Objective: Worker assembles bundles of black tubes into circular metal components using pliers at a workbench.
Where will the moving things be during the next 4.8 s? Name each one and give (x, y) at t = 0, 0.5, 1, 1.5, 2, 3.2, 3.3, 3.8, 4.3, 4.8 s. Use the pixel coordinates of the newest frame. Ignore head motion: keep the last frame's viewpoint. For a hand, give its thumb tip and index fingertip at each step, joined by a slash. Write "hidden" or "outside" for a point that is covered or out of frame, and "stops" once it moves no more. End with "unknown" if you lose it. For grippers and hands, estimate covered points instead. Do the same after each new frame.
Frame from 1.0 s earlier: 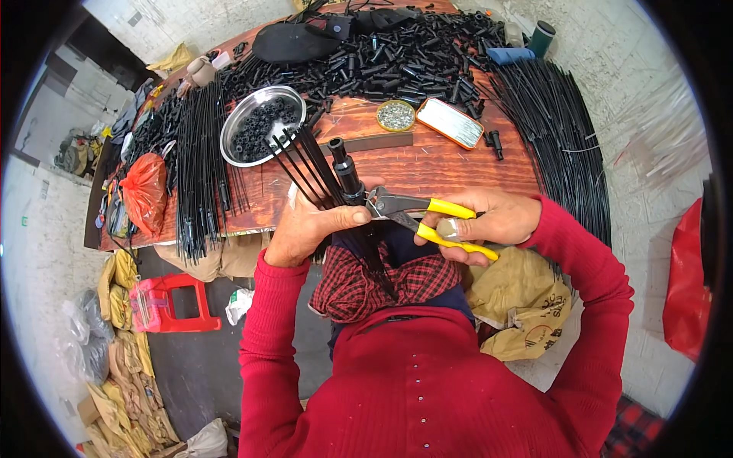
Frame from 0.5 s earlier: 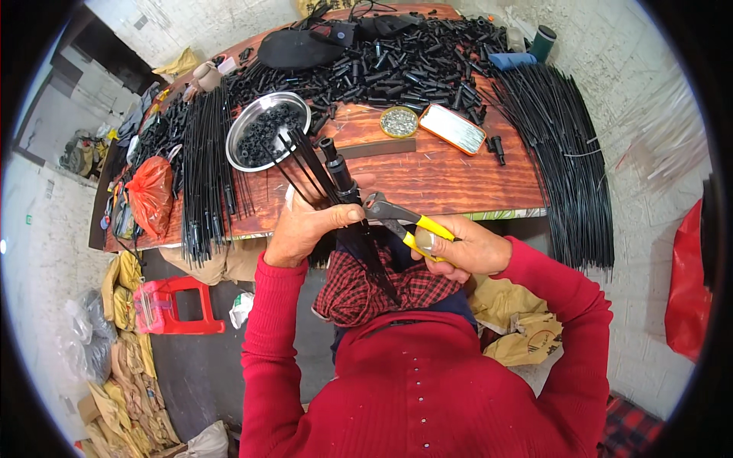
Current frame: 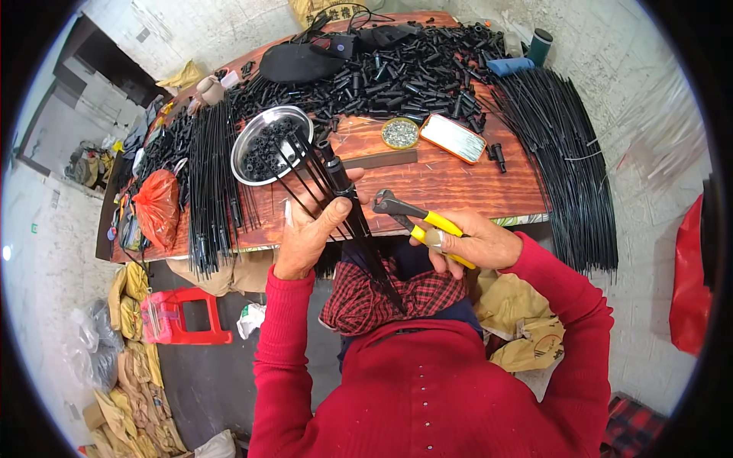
bundle of black ribs with plastic hub: (348, 218) (344, 215) (337, 207) (333, 199) (334, 195) (350, 201) (350, 202) (352, 211) stops
yellow-handled pliers: (421, 223) (416, 217) (430, 172) (420, 131) (400, 130) (398, 132) (400, 139) (415, 174) (405, 192) (418, 178)
left hand: (350, 200)/(354, 175) (331, 188)/(347, 173) (317, 176)/(340, 165) (311, 173)/(337, 162) (320, 166)/(342, 152) (369, 177)/(373, 169) (369, 178)/(375, 175) (378, 190)/(382, 193) (375, 196)/(374, 200) (380, 191)/(386, 188)
right hand: (428, 236)/(419, 245) (425, 231)/(414, 237) (426, 201)/(422, 194) (423, 138)/(429, 135) (413, 132)/(413, 129) (383, 159)/(380, 165) (383, 171)/(381, 173) (399, 192)/(396, 175) (407, 192)/(401, 179) (404, 197)/(399, 180)

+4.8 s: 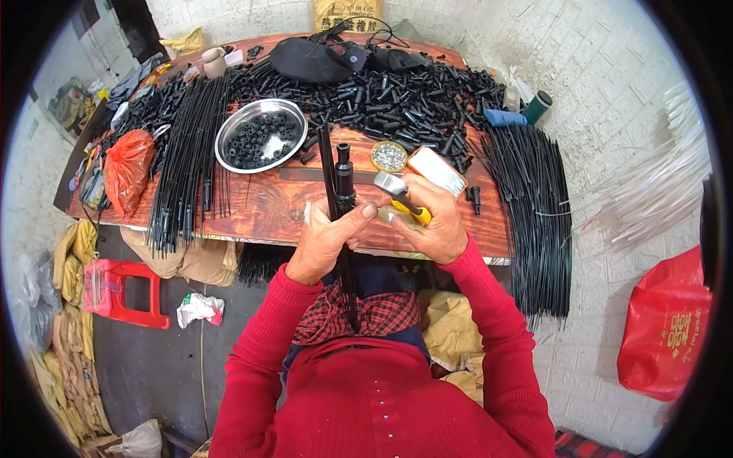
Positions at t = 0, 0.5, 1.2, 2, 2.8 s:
yellow-handled pliers: (410, 204) (405, 183) (406, 180) (406, 179) (411, 222)
left hand: (372, 208)/(376, 206) (361, 203)/(375, 182) (362, 203)/(375, 181) (359, 206)/(372, 182) (346, 201)/(371, 177)
right hand: (392, 218)/(392, 201) (379, 195)/(374, 197) (381, 191)/(375, 198) (378, 193)/(372, 202) (404, 235)/(403, 239)

